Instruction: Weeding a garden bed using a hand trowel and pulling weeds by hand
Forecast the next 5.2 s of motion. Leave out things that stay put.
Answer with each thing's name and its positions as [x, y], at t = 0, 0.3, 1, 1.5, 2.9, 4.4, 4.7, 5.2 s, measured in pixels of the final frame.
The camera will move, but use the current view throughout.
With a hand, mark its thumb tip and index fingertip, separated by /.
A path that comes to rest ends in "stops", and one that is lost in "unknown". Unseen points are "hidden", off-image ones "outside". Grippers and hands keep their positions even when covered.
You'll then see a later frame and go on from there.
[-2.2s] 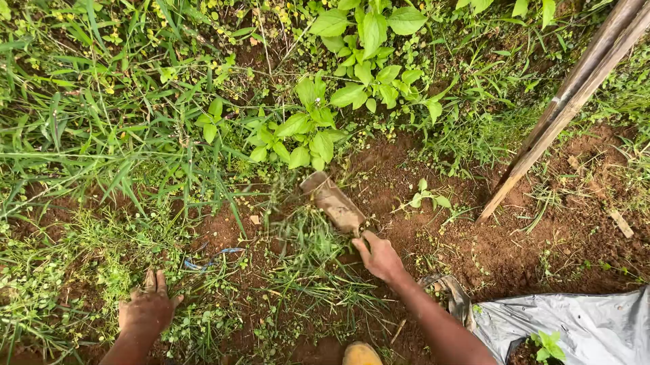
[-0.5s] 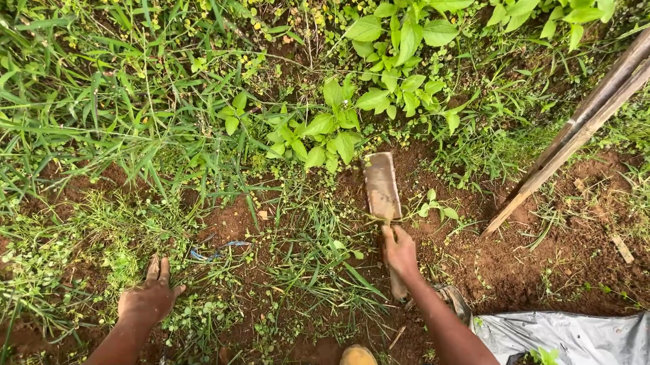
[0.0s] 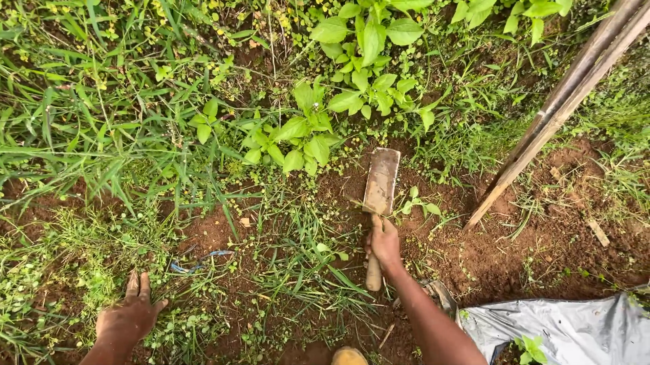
flat-bladed hand trowel with wooden handle: [380, 191] [343, 202] [408, 188] [372, 176] [298, 215] [303, 130] [298, 157] [299, 161]
broad-leaved weed with small white flower: [298, 134] [298, 134] [298, 134] [298, 134] [274, 158] [256, 160] [258, 183] [270, 191]
left hand: [165, 303]/[142, 273] [166, 303]/[143, 275] [127, 323]/[170, 299] [169, 305]/[144, 275] [166, 305]/[144, 276] [171, 307]/[145, 276] [169, 303]/[149, 275] [156, 311]/[159, 280]
right hand: [374, 219]/[370, 229] [359, 232]/[357, 236] [393, 205]/[385, 206] [361, 208]/[356, 213] [308, 240]/[315, 233] [321, 157]/[333, 147] [328, 175]/[333, 164] [327, 180]/[328, 170]

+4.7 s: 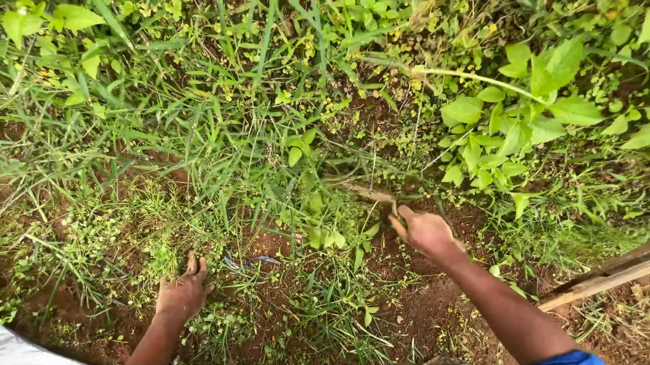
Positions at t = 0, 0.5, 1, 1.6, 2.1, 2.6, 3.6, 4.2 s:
flat-bladed hand trowel with wooden handle: [370, 195] [366, 195] [369, 197] [351, 188] [371, 174] [363, 195] [346, 201] [347, 214]
broad-leaved weed with small white flower: [330, 215] [334, 220] [333, 228] [333, 228] [333, 228] [333, 228] [323, 231] [329, 252]
left hand: [210, 289]/[202, 256] [199, 293]/[208, 264] [221, 286]/[183, 274] [212, 280]/[171, 282] [213, 282]/[175, 282] stops
right hand: [394, 223]/[401, 212] [388, 223]/[391, 213] [385, 225]/[391, 219] [373, 211]/[375, 199] [405, 206]/[401, 197] [388, 219]/[389, 207] [360, 224]/[371, 229] [368, 216]/[382, 223]

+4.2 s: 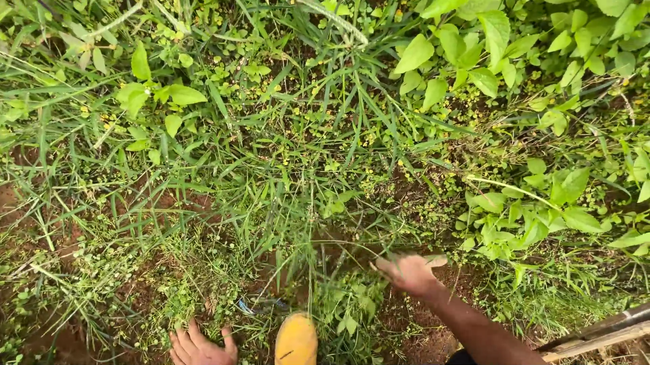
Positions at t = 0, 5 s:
flat-bladed hand trowel with wooden handle: [364, 264] [306, 222]
broad-leaved weed with small white flower: [351, 302] [340, 316]
right hand: [385, 268]/[397, 274] [332, 233]/[326, 229]

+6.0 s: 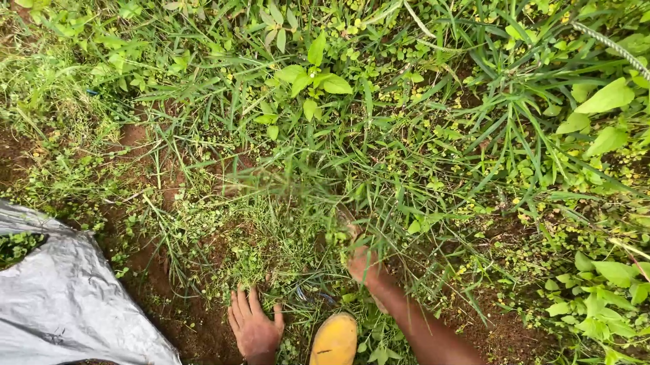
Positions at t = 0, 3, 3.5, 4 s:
flat-bladed hand trowel with wooden handle: [348, 224] [357, 236] [327, 223] [409, 276]
right hand: [360, 245]/[356, 250] [373, 267]/[378, 277] [342, 268]/[346, 274] [440, 305]/[445, 300]

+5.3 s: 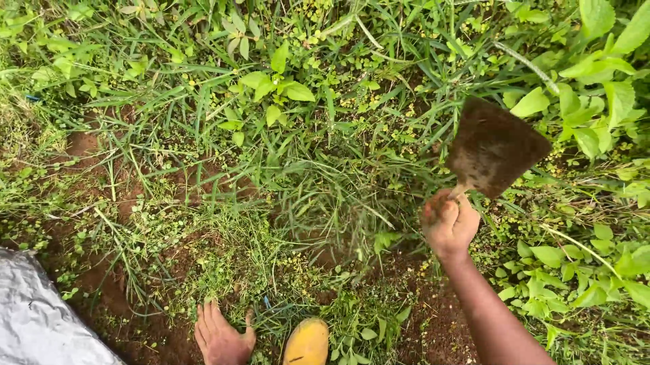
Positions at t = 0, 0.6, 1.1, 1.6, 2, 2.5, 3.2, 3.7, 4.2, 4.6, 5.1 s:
flat-bladed hand trowel with wooden handle: [490, 152] [452, 149] [365, 188] [363, 199] [372, 164] [316, 199] [310, 200] [295, 139] [338, 111] [296, 195] [295, 194]
right hand: [443, 208]/[428, 214] [432, 201]/[415, 212] [380, 224]/[386, 224] [374, 222]/[378, 232] [383, 208]/[379, 219] [349, 233]/[347, 236] [335, 227]/[332, 223] [308, 180]/[314, 192] [327, 173]/[320, 181] [308, 220]/[318, 229] [324, 224]/[322, 237]

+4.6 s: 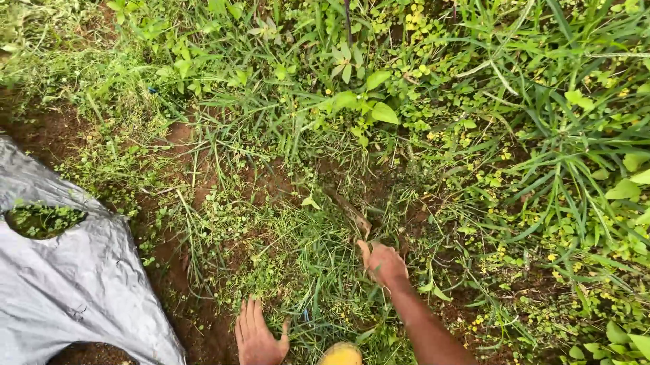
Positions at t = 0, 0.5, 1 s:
flat-bladed hand trowel with wooden handle: [351, 214] [351, 212] [403, 228]
right hand: [360, 241]/[367, 252] [376, 248]/[370, 260] [411, 271]/[420, 270]

